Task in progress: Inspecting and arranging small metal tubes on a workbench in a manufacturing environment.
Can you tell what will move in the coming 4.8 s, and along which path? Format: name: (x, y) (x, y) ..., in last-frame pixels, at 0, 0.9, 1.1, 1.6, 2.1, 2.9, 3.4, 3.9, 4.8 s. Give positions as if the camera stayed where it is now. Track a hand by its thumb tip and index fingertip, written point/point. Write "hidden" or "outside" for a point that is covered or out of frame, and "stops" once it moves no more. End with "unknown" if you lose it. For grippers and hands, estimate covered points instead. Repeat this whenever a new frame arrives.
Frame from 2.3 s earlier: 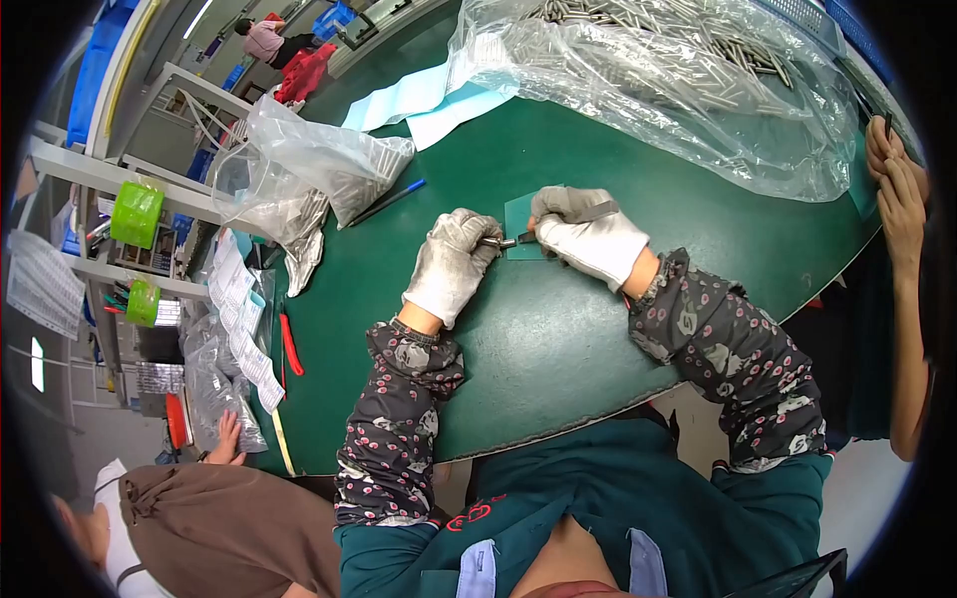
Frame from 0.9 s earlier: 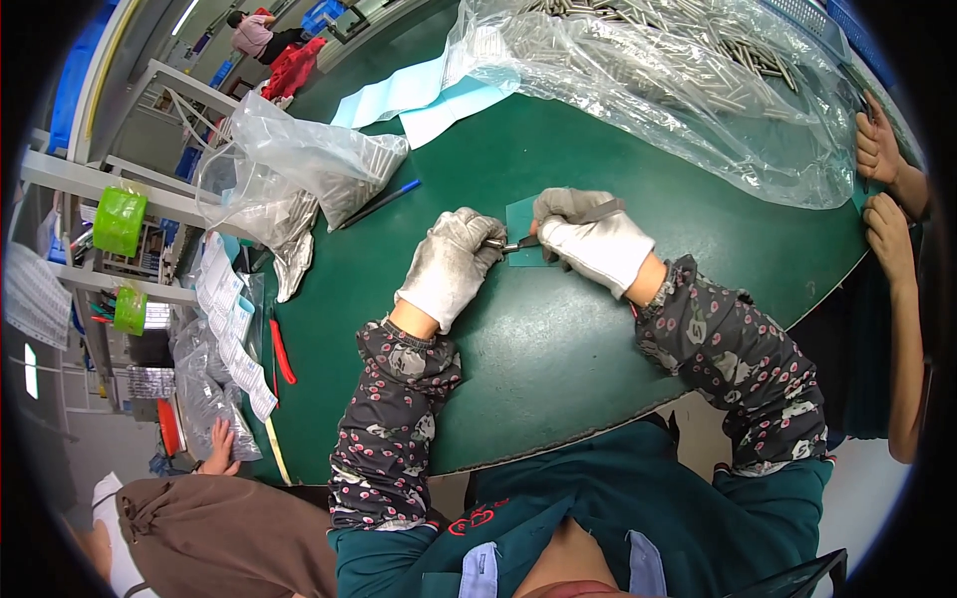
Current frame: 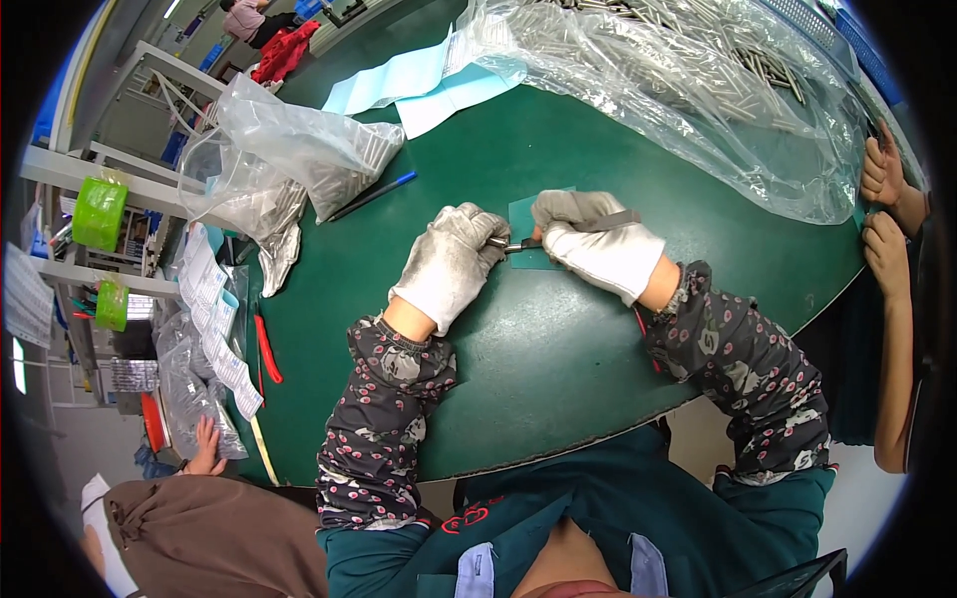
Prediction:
small bunch of metal tubes: (501, 245) (497, 243) (497, 244) (499, 244) (501, 245) (417, 276) (404, 276) (358, 274) hidden
right hand: (549, 226)/(547, 232) (549, 220)/(542, 227) (549, 221)/(543, 227) (548, 221)/(544, 227) (548, 222)/(544, 226) (564, 199)/(557, 213) (567, 201)/(563, 215) (569, 196)/(567, 211) (567, 217)/(562, 230)

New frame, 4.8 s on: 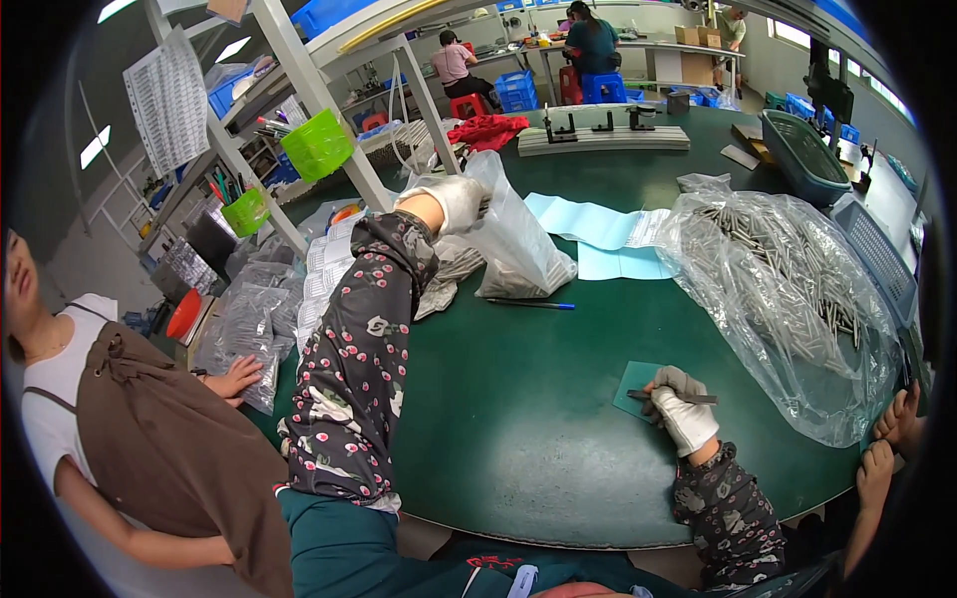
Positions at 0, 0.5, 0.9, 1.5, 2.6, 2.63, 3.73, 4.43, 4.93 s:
flat steel scraper blade: (673, 396) (673, 398) (662, 406) (580, 414) stops
left hand: (471, 219)/(486, 203) (457, 233)/(465, 219) (475, 234)/(502, 218) (483, 242)/(512, 224) (518, 217)/(523, 194) (519, 210)/(523, 188) (448, 221)/(469, 197) (554, 398)/(567, 393) (553, 391)/(560, 380)
right hand: (658, 386)/(650, 394) (655, 390)/(650, 393) (642, 401)/(636, 398) (553, 239)/(525, 223) (568, 219)/(559, 216) (570, 217)/(560, 214) (593, 205)/(581, 178) (806, 323)/(814, 308) (774, 358)/(763, 354)

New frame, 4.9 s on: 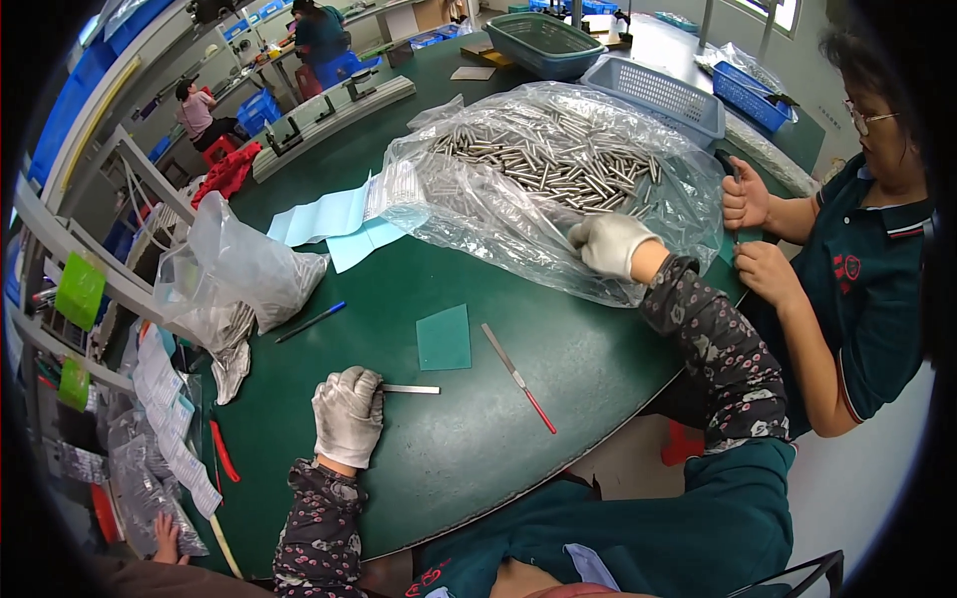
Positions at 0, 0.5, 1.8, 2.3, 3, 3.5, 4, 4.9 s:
red-handled file: (519, 378) (519, 378) (513, 392) (442, 427) (346, 416) stops
batch of shiny metal tubes: hidden (559, 168) (558, 306) (533, 329) (477, 374) (454, 403) (462, 405) (462, 411)
left hand: (373, 395)/(372, 382) (378, 395)/(376, 383) (488, 414)/(504, 393) (432, 442)/(446, 429) (396, 446)/(380, 401) (446, 464)/(434, 421) (456, 446)/(445, 422) (454, 451)/(426, 441)
right hand: (579, 240)/(566, 241) (506, 192)/(518, 161) (500, 354)/(495, 332) (564, 399)/(558, 323) (458, 430)/(443, 371) (515, 380)/(491, 356) (523, 400)/(516, 394) (541, 386)/(530, 383)

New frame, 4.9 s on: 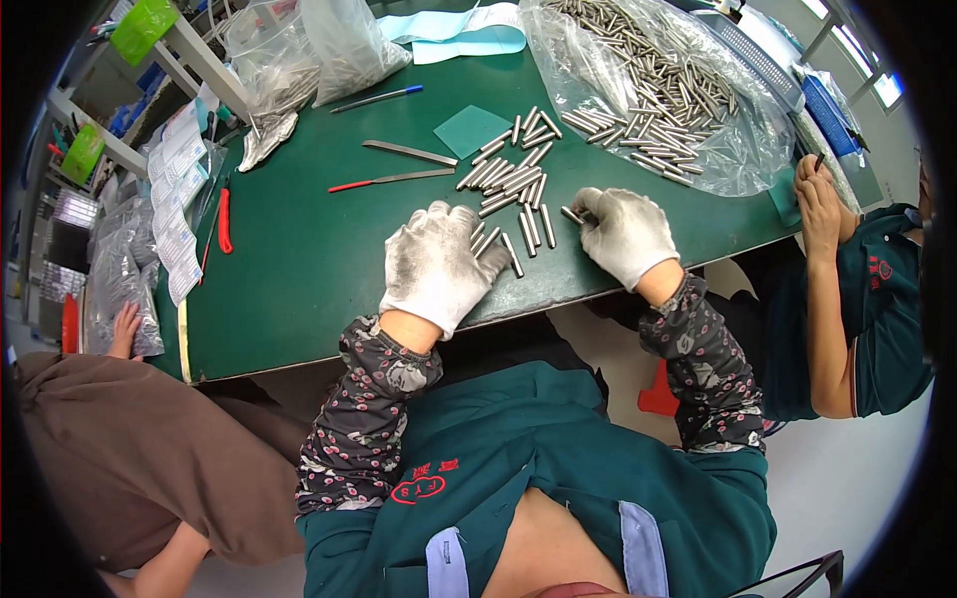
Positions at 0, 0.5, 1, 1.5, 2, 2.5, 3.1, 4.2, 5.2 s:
batch of shiny metal tubes: (513, 214) (522, 219) (524, 228) (518, 238) (514, 240) (517, 241) (511, 249) (496, 257) (494, 259)
left hand: (491, 253)/(465, 234) (517, 266)/(516, 210) (507, 272)/(525, 226) (493, 275)/(483, 229) (477, 256)/(473, 223) (474, 260)/(477, 227) (469, 241)/(470, 220) (471, 280)/(465, 234) (483, 201)/(481, 196)
right hand: (597, 218)/(586, 213) (574, 226)/(548, 218) (576, 235)/(571, 219) (526, 271)/(518, 214) (523, 266)/(516, 214) (526, 264)/(517, 215) (528, 278)/(521, 216) (535, 240)/(529, 207) (581, 192)/(574, 179)

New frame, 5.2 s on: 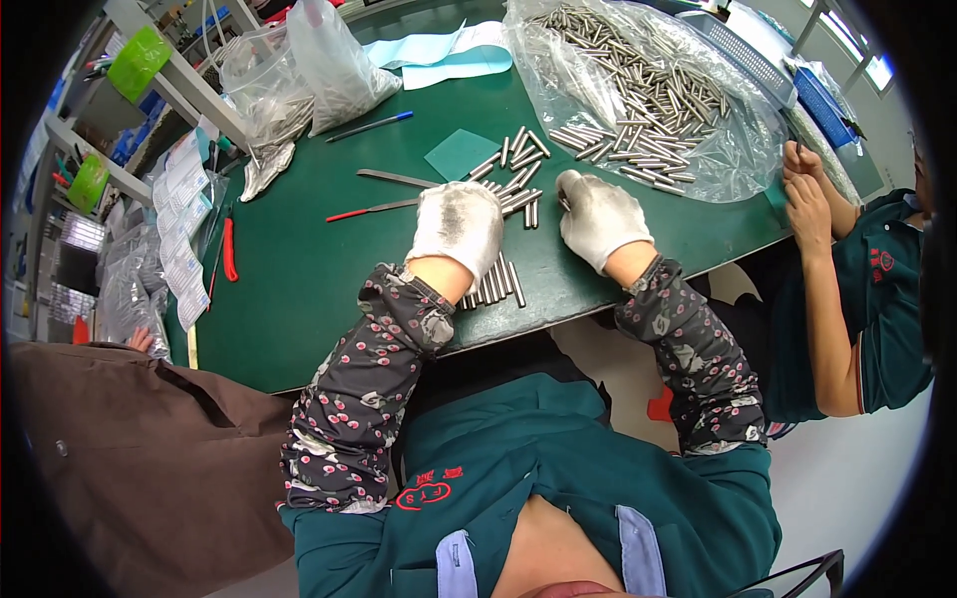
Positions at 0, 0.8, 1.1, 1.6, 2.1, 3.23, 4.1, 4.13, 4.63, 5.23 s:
left hand: (476, 224)/(474, 218) (405, 281)/(407, 270) (408, 283)/(423, 268) (423, 289)/(417, 278) (450, 309)/(441, 264) (474, 315)/(471, 257) (500, 226)/(490, 212) (501, 226)/(491, 212) (496, 222)/(495, 210) (509, 221)/(509, 201)
right hand: (571, 209)/(564, 197) (555, 209)/(544, 202) (571, 212)/(568, 200) (568, 243)/(572, 245) (560, 262)/(545, 239) (527, 284)/(516, 237) (540, 217)/(541, 212) (533, 211)/(532, 205) (556, 220)/(558, 213) (526, 216)/(536, 203)

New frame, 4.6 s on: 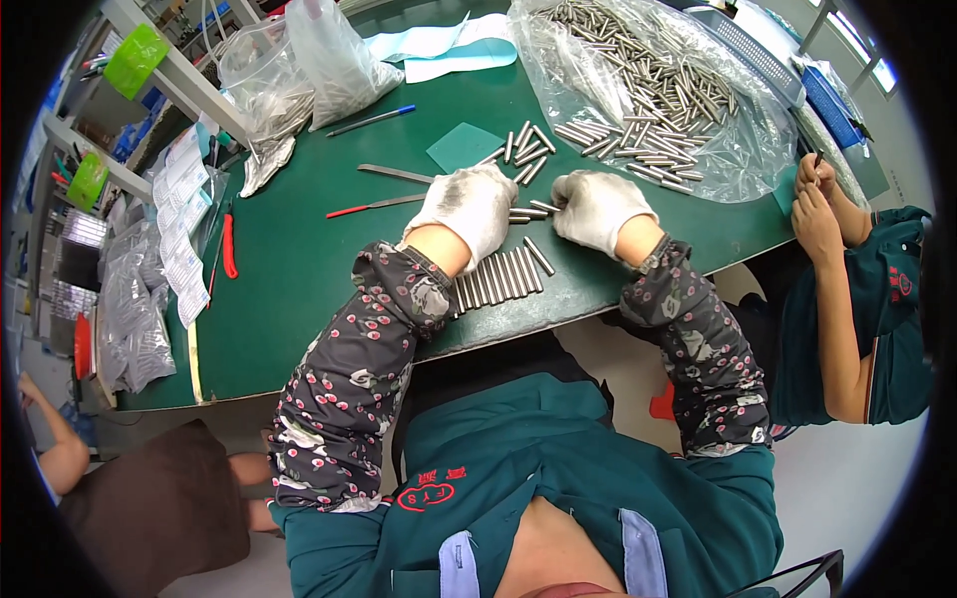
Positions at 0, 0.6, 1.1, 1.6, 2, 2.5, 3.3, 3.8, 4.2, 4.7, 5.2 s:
left hand: (500, 218)/(499, 206) (513, 217)/(514, 197) (512, 215)/(508, 208) (393, 280)/(383, 271) (411, 305)/(409, 272) (418, 303)/(403, 293) (385, 288)/(402, 275) (445, 324)/(438, 254) (443, 321)/(453, 258) (447, 247)/(446, 210) (467, 211)/(464, 190)
right hand: (562, 217)/(564, 209) (532, 213)/(542, 198) (578, 210)/(575, 197) (552, 224)/(547, 213) (548, 249)/(534, 234) (554, 249)/(537, 227) (547, 287)/(530, 233) (550, 288)/(518, 234) (520, 300)/(506, 246) (510, 219)/(501, 198) (506, 209)/(511, 197)

